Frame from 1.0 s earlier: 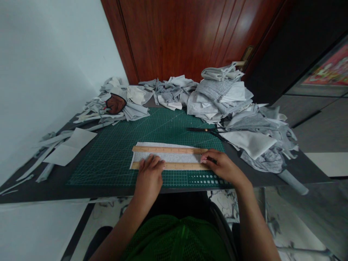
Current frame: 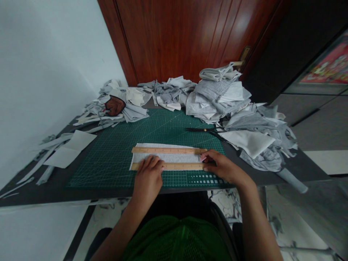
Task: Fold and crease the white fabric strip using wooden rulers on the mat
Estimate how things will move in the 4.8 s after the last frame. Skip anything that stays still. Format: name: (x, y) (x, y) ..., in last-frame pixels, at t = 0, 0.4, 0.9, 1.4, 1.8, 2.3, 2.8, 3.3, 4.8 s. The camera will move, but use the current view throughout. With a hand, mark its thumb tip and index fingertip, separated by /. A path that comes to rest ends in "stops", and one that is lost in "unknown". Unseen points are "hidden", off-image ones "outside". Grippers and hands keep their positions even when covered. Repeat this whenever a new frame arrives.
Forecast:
right hand: (207, 168)/(202, 162) (207, 167)/(202, 162) (207, 167)/(203, 161) (207, 167)/(203, 160) (207, 167)/(203, 159) (205, 159)/(201, 163) stops

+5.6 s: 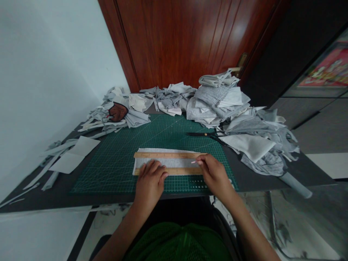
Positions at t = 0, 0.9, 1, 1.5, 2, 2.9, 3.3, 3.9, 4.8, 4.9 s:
pink tailor's chalk: (194, 162) (173, 192) (174, 192) (175, 192) (175, 192) (175, 192) (175, 191) (176, 197) (203, 144) (201, 146)
left hand: (164, 173)/(167, 171) (170, 165)/(166, 170) (176, 161)/(176, 159) (181, 163)/(184, 156) stops
right hand: (200, 163)/(196, 164) (178, 197)/(171, 190) (179, 198)/(172, 191) (182, 197)/(175, 192) (182, 196)/(175, 192) (181, 196)/(175, 192) (182, 195)/(175, 190) (185, 198)/(177, 196) (205, 144)/(201, 144) (204, 145)/(199, 146)

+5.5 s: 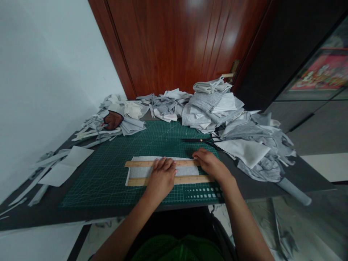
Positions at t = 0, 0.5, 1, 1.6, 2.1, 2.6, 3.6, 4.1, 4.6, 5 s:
right hand: (197, 157)/(191, 160) (197, 158)/(191, 160) (197, 159)/(191, 160) (198, 160)/(191, 162) (199, 159)/(192, 160) (198, 159)/(192, 160) (199, 160)/(192, 161) (198, 160)/(192, 161) (214, 153)/(209, 154) (209, 156)/(206, 155)

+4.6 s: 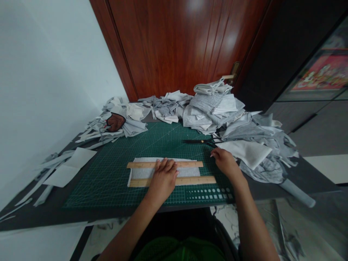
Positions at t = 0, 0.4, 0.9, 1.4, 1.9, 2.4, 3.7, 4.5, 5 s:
wooden ruler: (165, 165) (165, 165) (166, 164) (201, 136) (201, 137) stops
pink tailor's chalk: (212, 155) (210, 156) (215, 156) (215, 156) (215, 156) (215, 156) (214, 157) (184, 177) (185, 179)
white fabric strip: (181, 172) (181, 172) (181, 172) (181, 172) (181, 172) (157, 171) (146, 176) (148, 169) (150, 169)
left hand: (176, 172)/(178, 165) (176, 173)/(178, 165) (177, 173)/(175, 160) (177, 173)/(174, 166) (176, 172)/(175, 167) (169, 170)/(165, 172) (175, 188)/(179, 168) (176, 185)/(181, 173) (177, 185)/(181, 169)
right hand: (215, 154)/(211, 155) (211, 157)/(207, 155) (199, 164)/(198, 165) (219, 151)/(220, 153) (212, 158)/(210, 155) (201, 185)/(197, 183) (217, 160)/(215, 154) (187, 178)/(181, 178) (187, 178)/(182, 177)

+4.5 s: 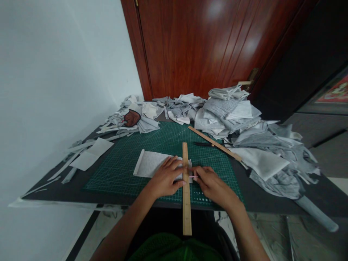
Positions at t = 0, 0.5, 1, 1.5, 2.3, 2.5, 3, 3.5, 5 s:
right hand: (196, 178)/(190, 178) (195, 178)/(190, 177) (195, 175)/(189, 169) (197, 174)/(190, 168) (197, 174)/(196, 176) (198, 174)/(195, 175) stops

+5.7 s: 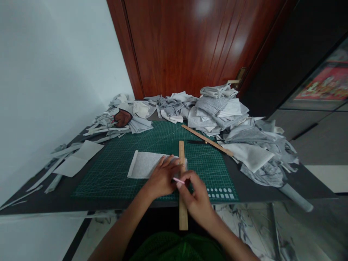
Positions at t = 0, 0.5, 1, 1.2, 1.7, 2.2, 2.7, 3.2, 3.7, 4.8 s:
pink tailor's chalk: (179, 181) (167, 210) (186, 160) (186, 160) (187, 159) (186, 159) (186, 159) hidden hidden hidden
right hand: (180, 182)/(181, 187) (170, 212)/(167, 214) (186, 159)/(183, 162) (187, 159)/(184, 163) (188, 159)/(186, 161) (188, 159)/(185, 161) (188, 158)/(185, 162) (189, 159)/(185, 163) (190, 161)/(186, 165) (188, 175)/(186, 180)

